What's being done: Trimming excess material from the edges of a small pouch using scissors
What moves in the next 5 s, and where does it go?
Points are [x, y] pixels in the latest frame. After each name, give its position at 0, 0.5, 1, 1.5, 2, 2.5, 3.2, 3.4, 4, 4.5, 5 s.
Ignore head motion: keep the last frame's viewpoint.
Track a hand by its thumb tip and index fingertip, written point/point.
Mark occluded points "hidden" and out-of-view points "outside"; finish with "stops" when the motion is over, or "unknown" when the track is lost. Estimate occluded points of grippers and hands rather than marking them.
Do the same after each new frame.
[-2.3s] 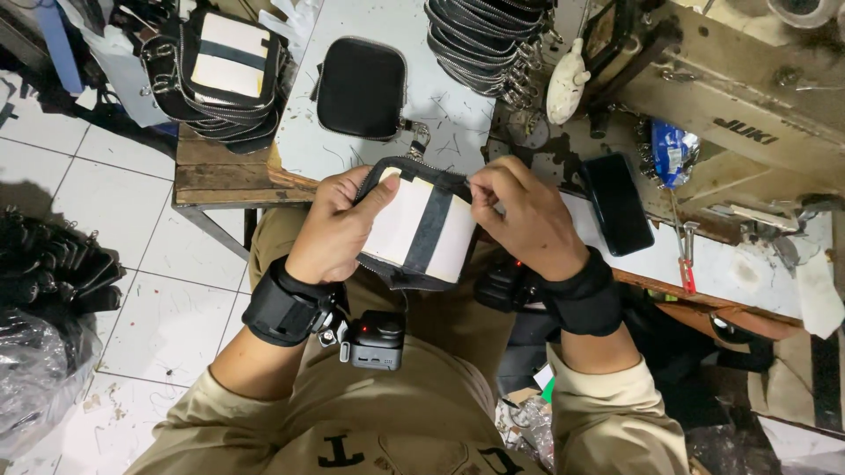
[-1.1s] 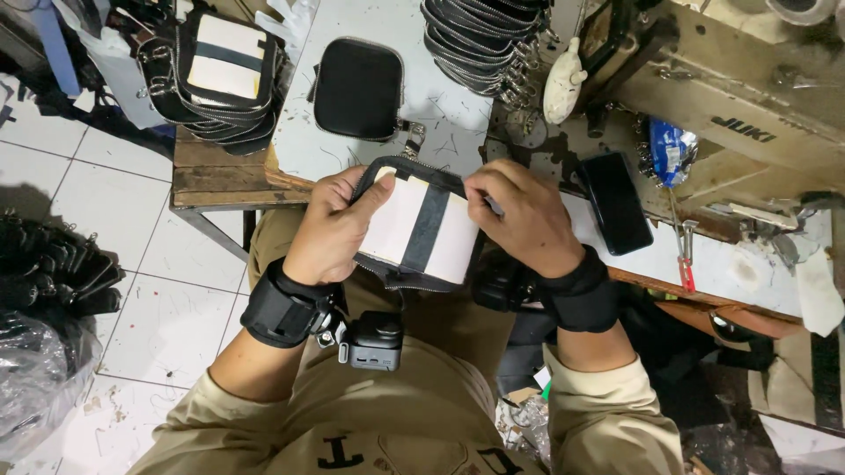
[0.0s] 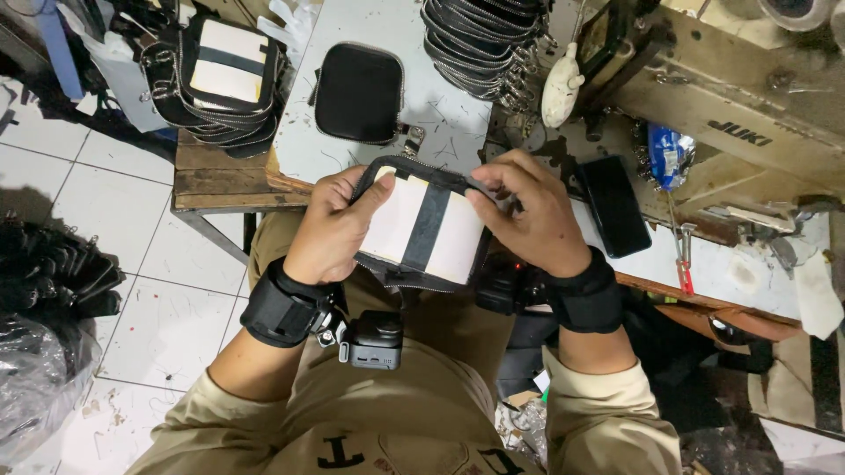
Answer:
black zippered pouch panel with white lining and dark stripe: [422, 226] [421, 226] [405, 217] [406, 211] [411, 214] [412, 217] [411, 213] [413, 214] [407, 211] [411, 183] [439, 194]
large scissors with reddish-brown handles: hidden hidden [523, 206] [533, 217] [487, 231] [485, 230] [507, 230] [506, 230] [524, 207] [496, 176] [467, 132]
left hand: [397, 175]/[405, 176] [395, 177]/[402, 178] [375, 171]/[382, 176] [378, 169]/[385, 182] [388, 168]/[398, 181] [390, 170]/[398, 181] [380, 163]/[387, 167] [377, 163]/[384, 167] [373, 161]/[381, 163] [421, 156]/[414, 156] [434, 155]/[418, 120]
right hand: [471, 191]/[472, 177] [468, 193]/[471, 180] [526, 227]/[531, 192] [532, 242]/[536, 202] [499, 262]/[494, 221] [496, 255]/[489, 215] [515, 257]/[512, 217] [514, 255]/[512, 219] [530, 234]/[532, 195] [509, 197]/[520, 167] [472, 189]/[493, 133]

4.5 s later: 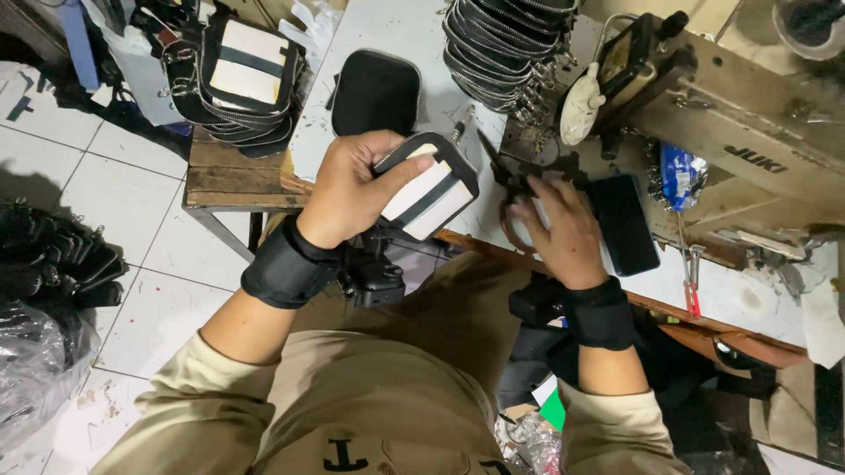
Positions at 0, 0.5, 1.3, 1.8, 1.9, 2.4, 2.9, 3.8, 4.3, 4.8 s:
black zippered pouch panel with white lining and dark stripe: [425, 186] [452, 199] [458, 183] [450, 206] [450, 207] [451, 210] [452, 215] [450, 215] [448, 220] [446, 225]
large scissors with reddish-brown handles: [507, 182] [486, 143] stops
left hand: [437, 160]/[429, 160] [449, 159]/[435, 125] [436, 165]/[440, 150] [446, 181]/[452, 168] [454, 182]/[457, 169] [455, 190]/[459, 192] [459, 185]/[464, 188] [448, 189]/[454, 200] [450, 190]/[455, 199] [455, 187]/[465, 187]
right hand: [519, 204]/[530, 174] [484, 194]/[506, 140] [515, 181]/[535, 154] [486, 172]/[477, 166] [489, 172]/[478, 167] [485, 181]/[478, 181] [498, 178]/[488, 172] [488, 183]/[480, 181] [473, 180]/[475, 174] [477, 179]/[478, 166]

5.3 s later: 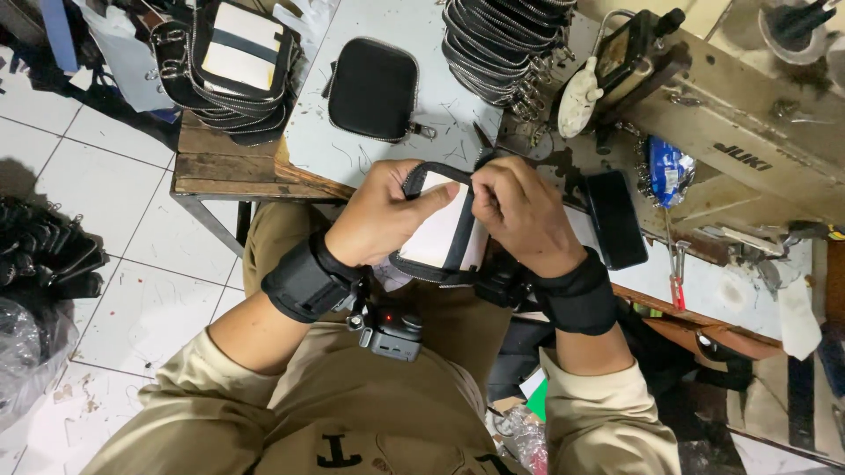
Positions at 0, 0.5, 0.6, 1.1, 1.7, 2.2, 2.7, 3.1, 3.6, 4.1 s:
left hand: [457, 185]/[460, 187] [461, 172]/[461, 180] [460, 174]/[461, 182] [454, 178]/[456, 181] [441, 179]/[443, 168] [443, 180]/[444, 167] [454, 173]/[447, 158] [451, 177]/[441, 163] [444, 170]/[433, 160] [441, 171]/[441, 161]
right hand: [486, 166]/[486, 170] [475, 176]/[477, 173] [471, 182]/[476, 179] [482, 176]/[477, 164] [493, 187]/[492, 167] [493, 188]/[475, 182] [480, 197]/[459, 190] [473, 182]/[471, 174] [469, 187]/[457, 183] [479, 173]/[469, 163]

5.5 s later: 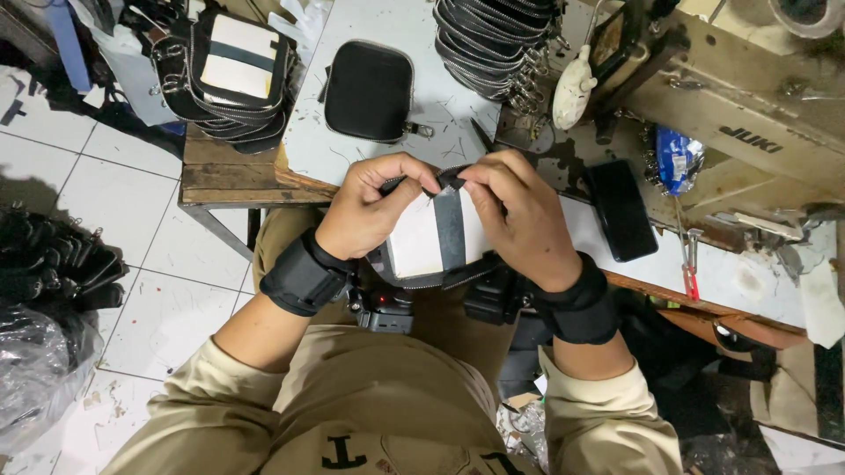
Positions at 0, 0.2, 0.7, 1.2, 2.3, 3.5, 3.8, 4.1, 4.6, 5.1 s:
left hand: [424, 175]/[438, 181] [419, 174]/[430, 183] [436, 185]/[424, 184] [430, 188]/[417, 184] [426, 188]/[420, 185] [433, 186]/[424, 183] [426, 194]/[430, 170] [433, 189]/[434, 176] [440, 190]/[442, 182] [433, 190]/[440, 187]
right hand: [472, 179]/[462, 174] [474, 181]/[466, 174] [454, 189]/[453, 174] [484, 175]/[472, 176] [465, 191]/[464, 180] [457, 205]/[467, 162] [485, 186]/[488, 157] [474, 179]/[474, 156] [467, 180]/[461, 179] [468, 191]/[466, 187]

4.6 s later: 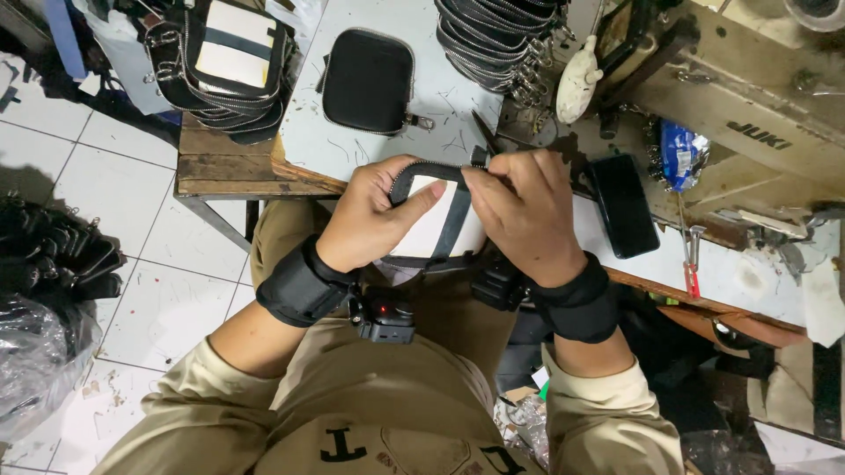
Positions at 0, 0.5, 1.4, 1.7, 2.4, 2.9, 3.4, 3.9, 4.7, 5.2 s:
left hand: [444, 183]/[446, 175] [437, 183]/[444, 180] [440, 183]/[448, 184] [443, 178]/[448, 180] [445, 175]/[449, 180] [440, 178]/[441, 185] [440, 179]/[439, 189] [440, 186]/[437, 201] [444, 182]/[434, 199] [430, 176]/[431, 172]
right hand: [472, 174]/[466, 173] [472, 185]/[471, 180] [464, 178]/[466, 178] [472, 170]/[479, 192] [464, 178]/[466, 179] [465, 173]/[478, 191] [450, 181]/[466, 174] [473, 170]/[477, 202] [468, 183]/[476, 187] [528, 160]/[527, 151]

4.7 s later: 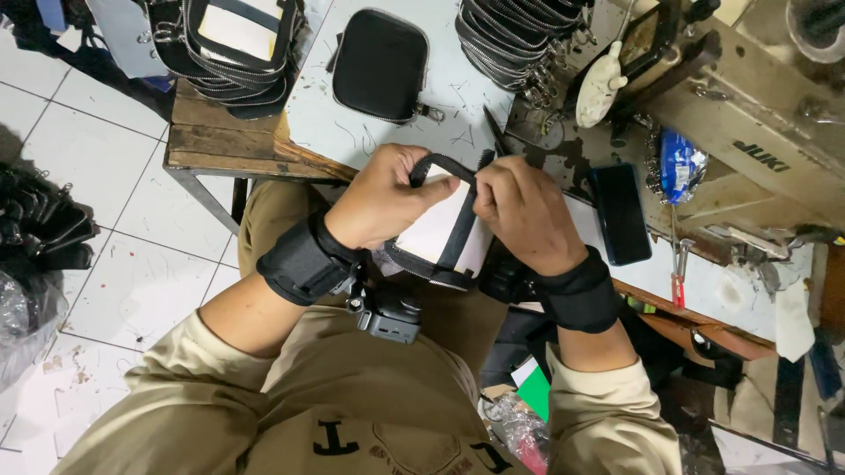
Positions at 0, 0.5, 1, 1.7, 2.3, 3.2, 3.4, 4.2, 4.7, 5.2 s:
black zippered pouch panel with white lining and dark stripe: [442, 220] [442, 200] [406, 124] [400, 115] [390, 124] [396, 119] [402, 138] [421, 159] stops
large scissors with reddish-brown handles: [498, 137] [498, 137] [514, 170] [499, 228] [495, 228] [512, 224] [519, 222] [502, 193] stops
left hand: [462, 175]/[450, 192] [451, 168]/[452, 165] [430, 196]/[420, 195] [429, 193]/[413, 197] [425, 182]/[413, 195] [411, 156]/[401, 172] [379, 116]/[366, 119] [391, 120]/[382, 114] [393, 125]/[384, 118] [386, 127]/[379, 121]
right hand: [482, 178]/[489, 183] [545, 160]/[544, 150] [528, 207]/[526, 168] [504, 253]/[504, 209] [504, 258]/[497, 213] [509, 250]/[513, 198] [506, 246]/[521, 198] [490, 225]/[509, 179] stops

